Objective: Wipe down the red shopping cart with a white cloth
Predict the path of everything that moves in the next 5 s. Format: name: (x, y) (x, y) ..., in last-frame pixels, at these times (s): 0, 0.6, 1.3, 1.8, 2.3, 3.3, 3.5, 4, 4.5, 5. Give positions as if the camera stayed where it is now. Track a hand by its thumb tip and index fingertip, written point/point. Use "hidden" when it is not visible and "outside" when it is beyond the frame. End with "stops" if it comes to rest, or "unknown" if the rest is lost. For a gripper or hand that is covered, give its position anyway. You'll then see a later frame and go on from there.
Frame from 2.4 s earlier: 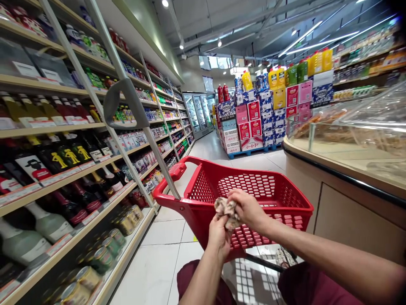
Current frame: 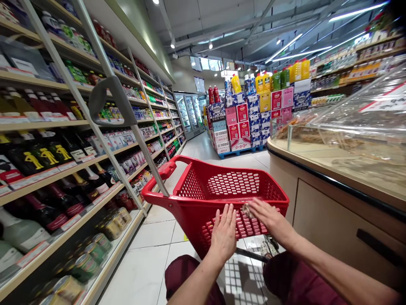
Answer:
white cloth: (247, 210) (257, 218) (278, 221) (243, 217) (212, 210) (174, 220) (177, 220) (179, 216) (205, 221) (234, 204)
left hand: (233, 234)/(236, 212) (257, 220)/(255, 215) (254, 236)/(254, 226) (232, 234)/(235, 213) (200, 236)/(200, 213) (175, 219)/(179, 209) (179, 216)/(185, 212) (162, 224)/(160, 210) (192, 233)/(193, 212) (225, 231)/(229, 210)
right hand: (261, 221)/(247, 214) (268, 223)/(257, 204) (279, 227)/(266, 224) (248, 229)/(237, 224) (223, 230)/(214, 227) (181, 225)/(164, 218) (184, 228)/(168, 216) (182, 231)/(174, 231) (208, 228)/(201, 227) (245, 223)/(234, 220)

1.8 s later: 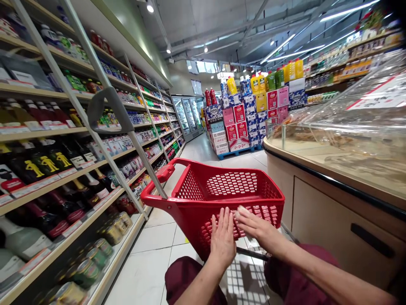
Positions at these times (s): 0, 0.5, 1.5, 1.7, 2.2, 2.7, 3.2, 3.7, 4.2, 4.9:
white cloth: (240, 217) (210, 212) (172, 222) (174, 222) (177, 219) (203, 222) (231, 205) (270, 219) (269, 203) (233, 209)
left hand: (230, 235)/(232, 214) (198, 237)/(198, 215) (172, 221)/(177, 211) (177, 218)/(183, 215) (161, 227)/(158, 213) (190, 235)/(191, 214) (223, 232)/(226, 211) (250, 230)/(251, 209) (256, 226)/(257, 206) (220, 228)/(221, 207)
right hand: (244, 228)/(234, 225) (221, 230)/(212, 228) (179, 227)/(162, 221) (181, 230)/(166, 219) (180, 233)/(173, 233) (206, 230)/(199, 229) (242, 224)/(231, 220) (273, 221)/(261, 219) (284, 217)/(269, 212) (243, 222)/(231, 218)

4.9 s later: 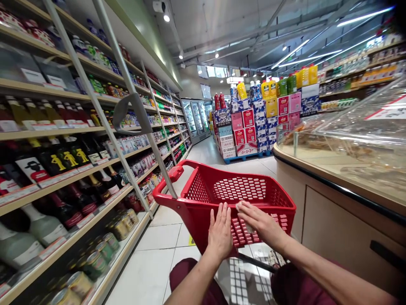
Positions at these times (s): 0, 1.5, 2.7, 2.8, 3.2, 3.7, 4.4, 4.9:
white cloth: (243, 213) (184, 207) (239, 215) (240, 209) (255, 206) (269, 206) (278, 208) (264, 201)
left hand: (229, 231)/(231, 210) (176, 235)/(173, 213) (227, 226)/(228, 205) (230, 225)/(231, 204) (242, 226)/(244, 205) (249, 226)/(251, 205) (236, 222)/(236, 203) (234, 221)/(233, 202)
right hand: (253, 227)/(241, 222) (189, 223)/(181, 222) (243, 224)/(233, 221) (248, 223)/(238, 219) (265, 220)/(253, 213) (282, 211)/(267, 202) (279, 208)/(267, 200) (277, 206)/(263, 195)

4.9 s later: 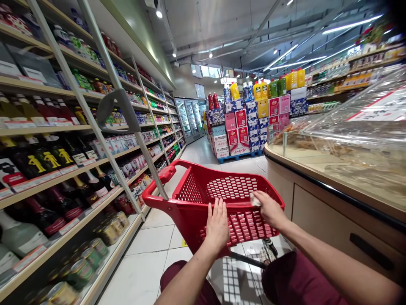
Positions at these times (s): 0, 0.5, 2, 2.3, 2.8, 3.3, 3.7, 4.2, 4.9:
white cloth: (254, 200) (261, 204) (224, 206) (216, 207) (207, 207) (213, 206) (184, 201) (206, 203) (208, 201)
left hand: (226, 221)/(225, 202) (220, 223)/(220, 203) (200, 223)/(199, 203) (203, 216)/(200, 199) (197, 207)/(204, 200) (215, 210)/(212, 201) (182, 206)/(189, 197) (201, 209)/(206, 199) (201, 208)/(209, 198)
right hand: (267, 204)/(254, 193) (255, 204)/(251, 197) (232, 212)/(223, 201) (226, 213)/(218, 199) (252, 215)/(237, 201) (234, 215)/(219, 200) (263, 211)/(248, 199) stops

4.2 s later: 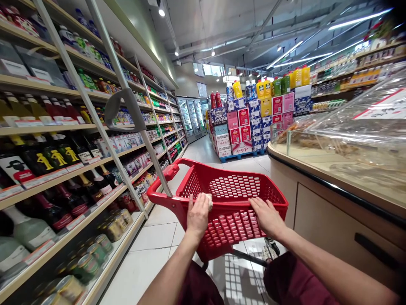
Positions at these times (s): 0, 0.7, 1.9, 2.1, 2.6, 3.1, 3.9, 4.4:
white cloth: (209, 202) (211, 200) (216, 209) (218, 210) (242, 209) (260, 202) (237, 205) (223, 218)
left hand: (203, 207)/(209, 197) (204, 206)/(212, 197) (217, 214)/(214, 198) (218, 221)/(210, 201) (226, 223)/(222, 203) (229, 224)/(226, 204) (223, 233)/(223, 214) (201, 232)/(200, 213)
right hand: (263, 212)/(249, 201) (264, 211)/(250, 199) (217, 208)/(212, 198) (225, 210)/(219, 203) (249, 210)/(242, 202) (265, 209)/(257, 200) (250, 219)/(238, 212) (223, 222)/(215, 222)

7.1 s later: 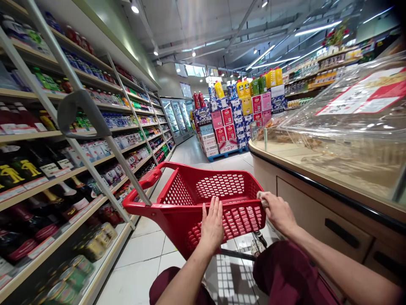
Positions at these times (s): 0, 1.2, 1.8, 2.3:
white cloth: (261, 197) (258, 198) (227, 207) (226, 208)
left hand: (219, 221)/(221, 202) (210, 222)/(209, 203) (213, 223)/(209, 204) (204, 225)/(201, 205)
right hand: (262, 203)/(254, 196) (258, 204)/(250, 196) (237, 208)/(229, 200) (236, 210)/(224, 202)

